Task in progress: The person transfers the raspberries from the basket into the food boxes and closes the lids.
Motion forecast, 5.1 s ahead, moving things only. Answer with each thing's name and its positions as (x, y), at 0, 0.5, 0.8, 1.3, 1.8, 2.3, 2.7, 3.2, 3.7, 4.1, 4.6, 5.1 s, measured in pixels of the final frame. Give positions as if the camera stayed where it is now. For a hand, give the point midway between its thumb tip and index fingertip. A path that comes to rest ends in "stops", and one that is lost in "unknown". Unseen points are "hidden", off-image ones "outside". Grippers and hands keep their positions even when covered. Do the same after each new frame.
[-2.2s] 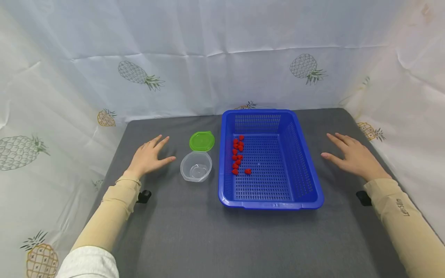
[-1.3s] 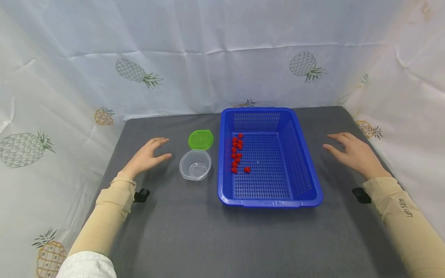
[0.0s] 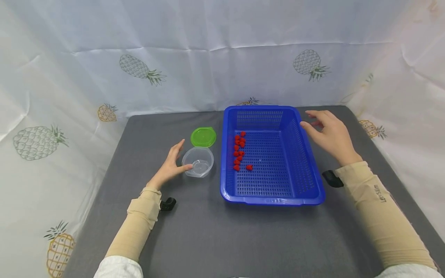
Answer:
left hand: (186, 153) (193, 161) stops
right hand: (305, 118) (288, 116) (279, 114) (266, 123) (252, 135) (247, 145) (242, 152) stops

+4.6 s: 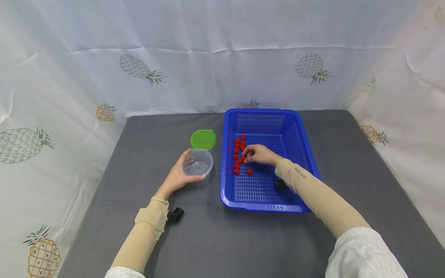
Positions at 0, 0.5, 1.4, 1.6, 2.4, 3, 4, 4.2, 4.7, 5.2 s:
red raspberry: (243, 158) (243, 155) (241, 146) (236, 142) (208, 139) (193, 144) (193, 153) (195, 155) (195, 158) (195, 159)
right hand: (244, 160) (243, 157) (241, 148) (236, 144) (207, 140) (191, 145) (192, 155) (193, 157) stops

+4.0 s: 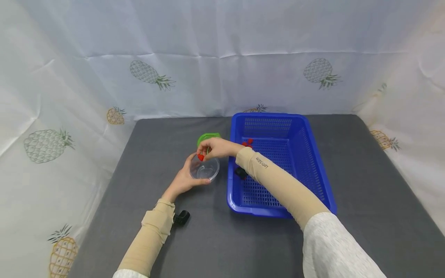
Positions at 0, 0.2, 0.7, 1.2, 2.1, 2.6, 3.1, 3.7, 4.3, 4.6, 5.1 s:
red raspberry: (201, 157) (202, 158) (203, 161) (202, 162) (199, 169) stops
right hand: (199, 159) (201, 161) (202, 164) (202, 164) (199, 162) (197, 159) (198, 151) (219, 141) (240, 145) (244, 152) (243, 163)

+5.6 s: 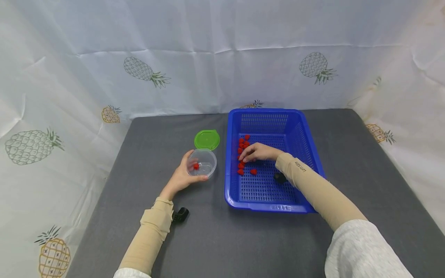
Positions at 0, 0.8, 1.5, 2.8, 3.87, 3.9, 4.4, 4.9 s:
red raspberry: (242, 161) (243, 161) (243, 161) (241, 151) (232, 136) (231, 136) (219, 135) (205, 140)
right hand: (242, 162) (243, 162) (244, 162) (243, 152) (233, 136) (232, 135) (219, 134) (205, 139)

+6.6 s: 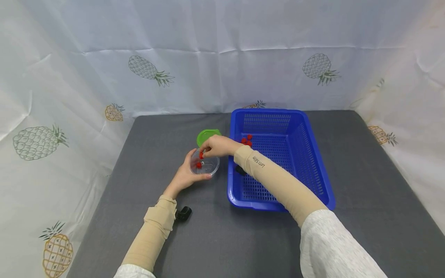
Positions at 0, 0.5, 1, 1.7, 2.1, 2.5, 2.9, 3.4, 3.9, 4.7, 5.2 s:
red raspberry: (202, 155) (205, 160) (204, 166) stops
right hand: (200, 156) (204, 161) (204, 160) (201, 159) (200, 156) (205, 147) (223, 140) (238, 134) (245, 136) (249, 146) (249, 149)

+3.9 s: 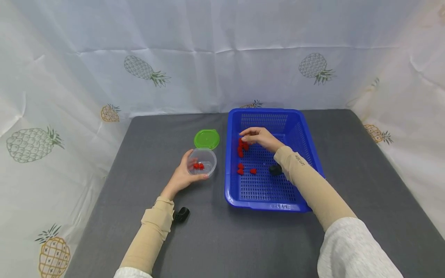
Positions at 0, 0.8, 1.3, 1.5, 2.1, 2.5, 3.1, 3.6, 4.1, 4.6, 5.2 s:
red raspberry: (246, 148) (246, 148) (246, 148) (246, 147) (245, 147) (245, 147) (240, 146) (240, 142) (237, 137) (233, 136) (229, 133)
right hand: (241, 136) (246, 145) (246, 148) (246, 149) (244, 150) (244, 150) (239, 149) (239, 145) (237, 140) (233, 137) (228, 135)

